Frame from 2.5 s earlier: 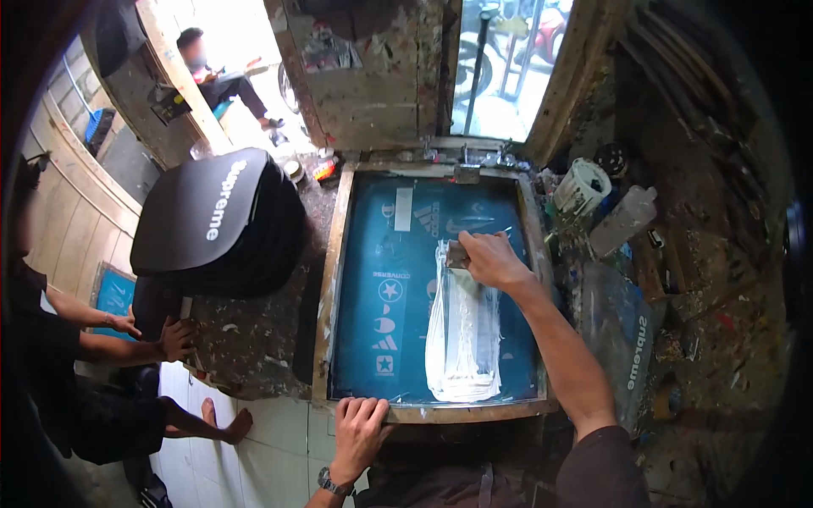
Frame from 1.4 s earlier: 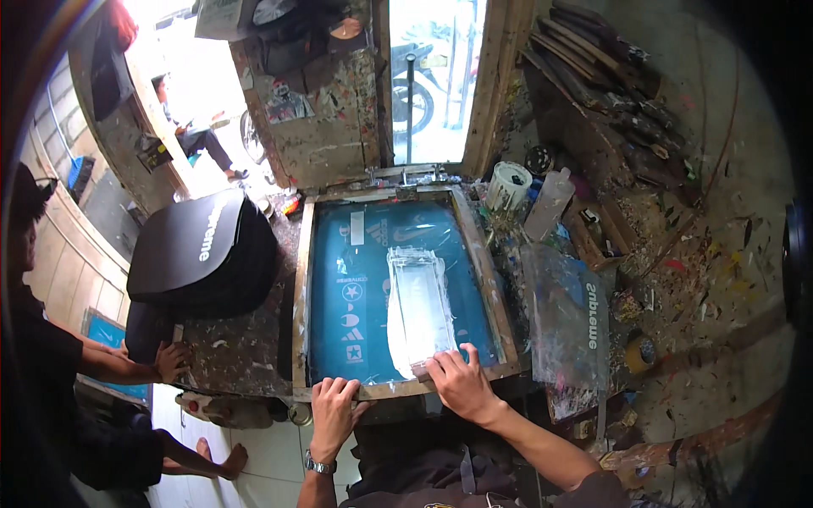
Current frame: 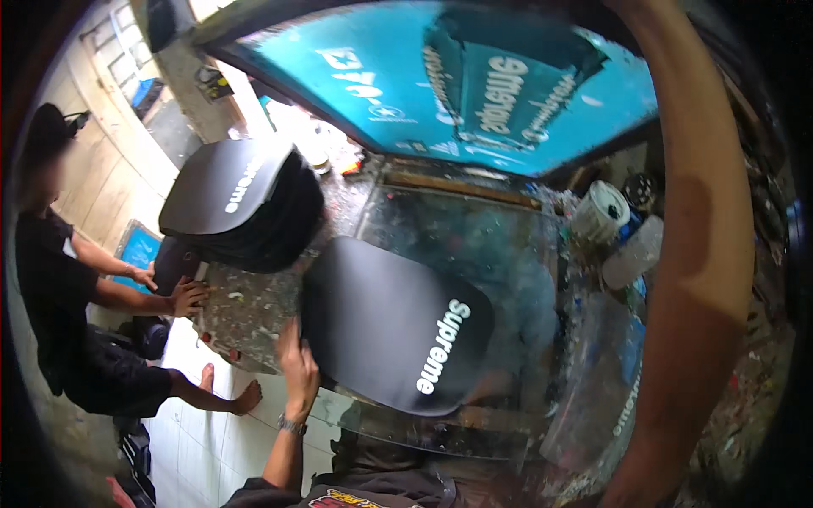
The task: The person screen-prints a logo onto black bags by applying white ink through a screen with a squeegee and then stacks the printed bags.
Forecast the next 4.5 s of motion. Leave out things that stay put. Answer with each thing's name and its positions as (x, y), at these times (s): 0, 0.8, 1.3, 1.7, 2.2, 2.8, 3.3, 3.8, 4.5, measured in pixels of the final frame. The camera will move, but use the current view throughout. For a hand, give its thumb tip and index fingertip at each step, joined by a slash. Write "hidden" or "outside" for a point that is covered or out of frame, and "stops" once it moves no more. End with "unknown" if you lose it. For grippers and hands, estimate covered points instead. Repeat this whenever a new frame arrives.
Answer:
wooden screen-printing frame with blue mesh: (457, 83) (460, 55) (483, 51) (483, 53) (470, 71) (475, 68) (475, 63) (456, 63) (466, 84)
black Supreme bag panel: (394, 326) (234, 189) (232, 205) hidden hidden hidden hidden hidden hidden
black Supreme bag panel: (226, 185) (226, 185) (226, 185) (226, 185) (226, 185) (232, 187) (224, 181) (318, 266) (396, 351)
left hand: (307, 340)/(293, 319) (232, 200)/(230, 188) (532, 193)/(530, 171) (537, 173)/(532, 151) (408, 215)/(409, 208) (279, 210)/(269, 206) (250, 173)/(250, 172) (393, 347)/(393, 337) (466, 351)/(476, 338)

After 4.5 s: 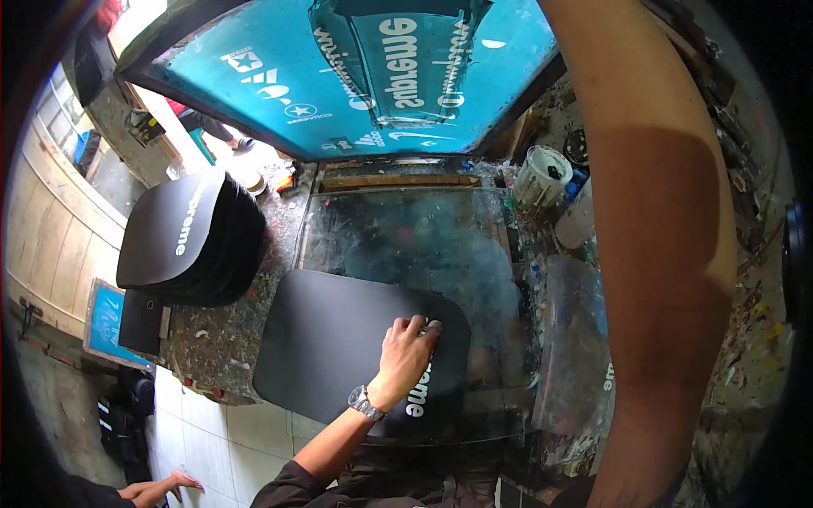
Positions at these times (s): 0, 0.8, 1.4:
black Supreme bag panel: (360, 356) (353, 339) (351, 365)
left hand: (431, 341)/(437, 325) (450, 319)/(444, 309) (424, 332)/(429, 321)

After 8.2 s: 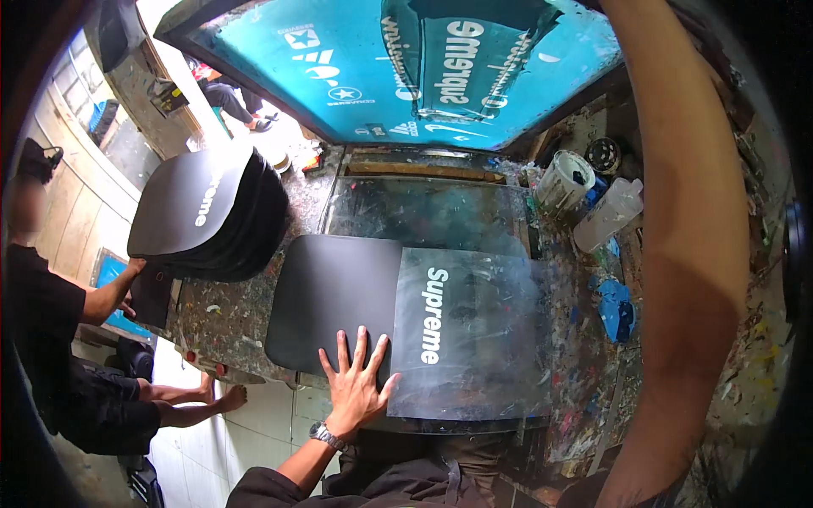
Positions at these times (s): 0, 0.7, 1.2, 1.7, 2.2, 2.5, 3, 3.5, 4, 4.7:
wooden screen-printing frame with blue mesh: (413, 66) (441, 192) (421, 280) (420, 277) (427, 267) stops
black Supreme bag panel: (362, 309) (405, 344) hidden hidden hidden hidden hidden hidden hidden hidden
white ink can: (564, 180) (564, 180) (564, 180) (564, 180) (564, 180) (564, 180) (551, 156) (457, 229) (427, 261) (393, 219)
black-handled ink spatula: (578, 175) (578, 175) (578, 175) (578, 175) (578, 175) (571, 170) (560, 161) (478, 281) (458, 302) (486, 251)
left hand: (397, 376)/(384, 339) (342, 317)/(338, 274) (368, 395)/(366, 400) (353, 486)/(369, 446) (381, 271)/(344, 164) (524, 211)/(506, 157) (567, 189)/(536, 143) (454, 269)/(414, 216) (434, 293)/(401, 240) (402, 255)/(403, 196)
right hand: outside (394, 191)/(454, 173) (403, 411)/(424, 392) (411, 410)/(429, 387) (466, 367)/(477, 361) (469, 361)/(481, 357) (464, 361)/(478, 357) (445, 296)/(474, 308) (451, 300)/(475, 303) (518, 251)/(511, 284)

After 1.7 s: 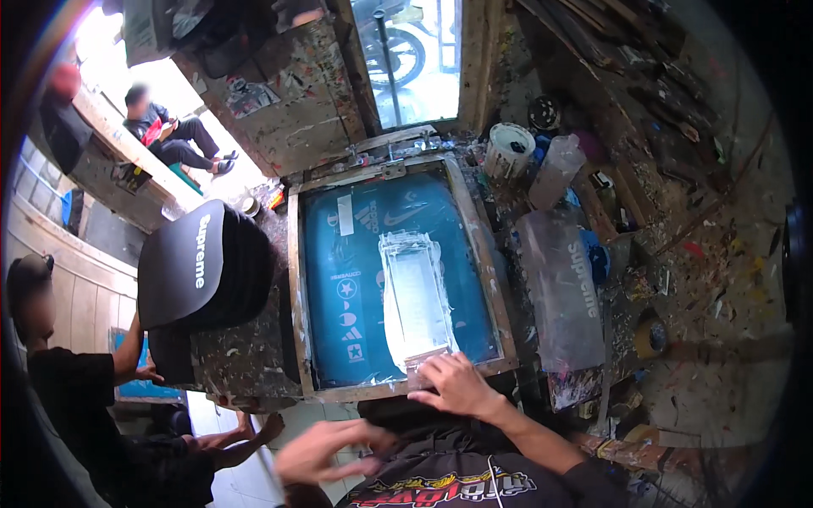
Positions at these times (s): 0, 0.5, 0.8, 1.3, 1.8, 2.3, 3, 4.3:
white ink can: (508, 151) (508, 151) (508, 151) (485, 133) (404, 236) (386, 268) (357, 234) (370, 231)
black-handled ink spatula: (517, 146) (517, 146) (508, 142) (493, 136) (429, 275) (414, 295) (438, 242) (391, 209)
left hand: (380, 464)/(385, 428) (348, 292)/(295, 218) (475, 188)/(446, 143) (509, 157)/(470, 122) (417, 264)/(365, 236) (405, 290)/(359, 259) (375, 260)/(359, 212) (396, 249)/(350, 203)
right hand: (418, 391)/(428, 368) (457, 342)/(466, 335) (459, 336)/(468, 330) (453, 337)/(465, 330) (410, 293)/(440, 294) (416, 294)/(437, 291) (470, 233)/(473, 262) (417, 253)/(438, 264)

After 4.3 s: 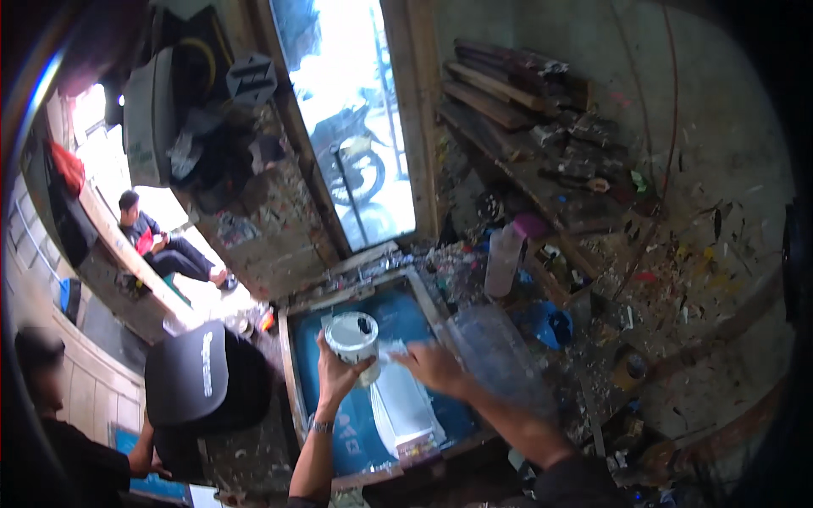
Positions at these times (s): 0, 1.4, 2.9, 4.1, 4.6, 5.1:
wooden screen-printing frame with blue mesh: (379, 378) (382, 379) (378, 383) (332, 360) (310, 260) hidden
small wooden squeegee: (417, 446) (422, 432) (414, 418) (364, 358) hidden hidden
black Supreme bag panel: hidden hidden hidden (351, 436) (364, 410) (360, 414)
white ink can: (352, 345) (449, 264) stops
black-handled ink spatula: (365, 326) (475, 242) stops
left hand: (376, 357)/(333, 324) (389, 488)/(372, 469) (383, 493)/(375, 476) (359, 435)/(336, 425) (367, 452)/(334, 441) (325, 459)/(299, 442)
right hand: (392, 358)/(413, 364) (417, 437)/(414, 432) (423, 419)/(407, 412) (346, 370)/(377, 344) (266, 186)/(310, 184) unknown

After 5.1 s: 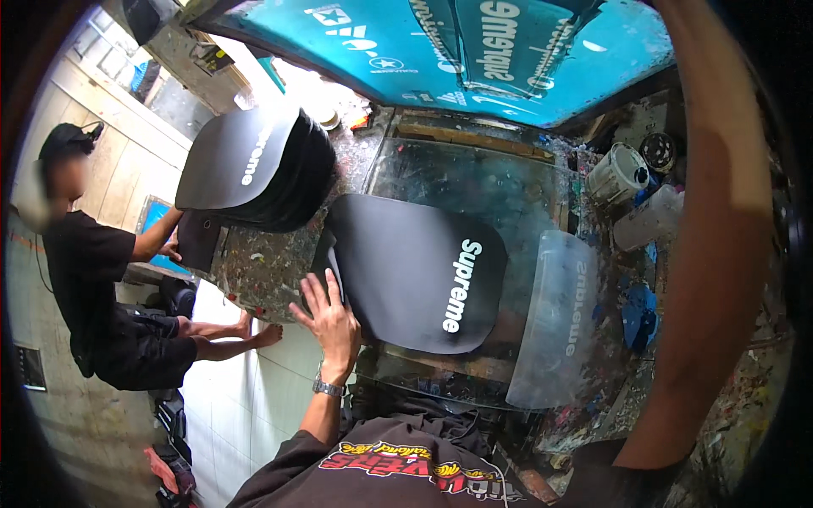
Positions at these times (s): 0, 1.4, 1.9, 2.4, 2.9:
wooden screen-printing frame with blue mesh: hidden (473, 25) (468, 29) (449, 17) (424, 24)
black Supreme bag panel: (409, 273) (295, 191) (206, 86) (232, 145) (239, 156)
clear plastic sheet with Supreme logo: (555, 317) (555, 317) (555, 317) (555, 317) (543, 295)
left hand: (342, 301)/(324, 271) (123, 176)/(136, 141) (143, 14)/(135, 20) (166, 193)/(170, 182) (527, 396)/(556, 372)

